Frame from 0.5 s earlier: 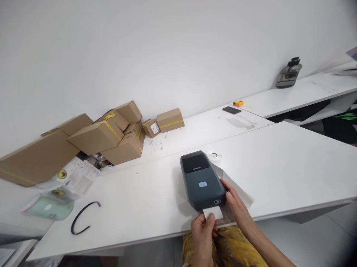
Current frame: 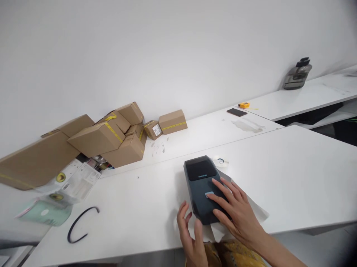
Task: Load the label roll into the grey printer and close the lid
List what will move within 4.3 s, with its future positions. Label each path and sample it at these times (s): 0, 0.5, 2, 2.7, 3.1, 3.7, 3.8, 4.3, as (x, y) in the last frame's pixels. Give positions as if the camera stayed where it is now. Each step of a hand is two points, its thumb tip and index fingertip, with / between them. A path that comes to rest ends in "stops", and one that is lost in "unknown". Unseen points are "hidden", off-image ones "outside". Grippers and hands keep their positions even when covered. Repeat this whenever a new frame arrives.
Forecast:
grey label printer: (207, 190) (208, 189) (205, 186) stops
narrow white label roll with black core: hidden hidden (205, 185) (220, 169) (252, 169) (249, 170) stops
left hand: (193, 220)/(187, 207) (213, 217)/(186, 198) (191, 172)/(178, 165) (190, 175)/(184, 165) (191, 174)/(188, 167) (191, 172)/(193, 172) (191, 172)/(193, 172) (188, 173)/(193, 172)
right hand: (214, 208)/(207, 196) (229, 206)/(226, 185) (204, 178)/(203, 182) (225, 176)/(215, 171) (253, 171)/(248, 166) (235, 162)/(230, 148) (229, 168)/(224, 152) (223, 168)/(217, 157)

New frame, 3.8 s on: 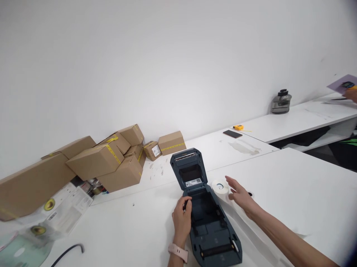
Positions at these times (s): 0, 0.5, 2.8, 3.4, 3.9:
grey label printer: (205, 213) (205, 214) (206, 224) (208, 224) (208, 219)
wide white label roll: (220, 190) (224, 193) outside outside outside
left hand: (189, 199)/(192, 199) (186, 200)/(192, 200) outside outside/(201, 266) (199, 237)/(187, 224)
right hand: (229, 195)/(223, 177) (221, 196)/(215, 183) (224, 235)/(212, 226) (226, 234)/(229, 212) (226, 237)/(226, 215)

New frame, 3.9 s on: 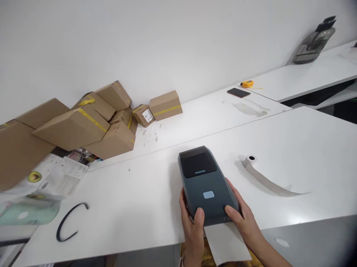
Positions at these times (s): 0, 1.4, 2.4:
left hand: (196, 204)/(183, 189) (186, 233)/(195, 239) (189, 214)/(180, 194)
right hand: (225, 202)/(225, 179) (218, 211)/(208, 198) (238, 205)/(231, 181)

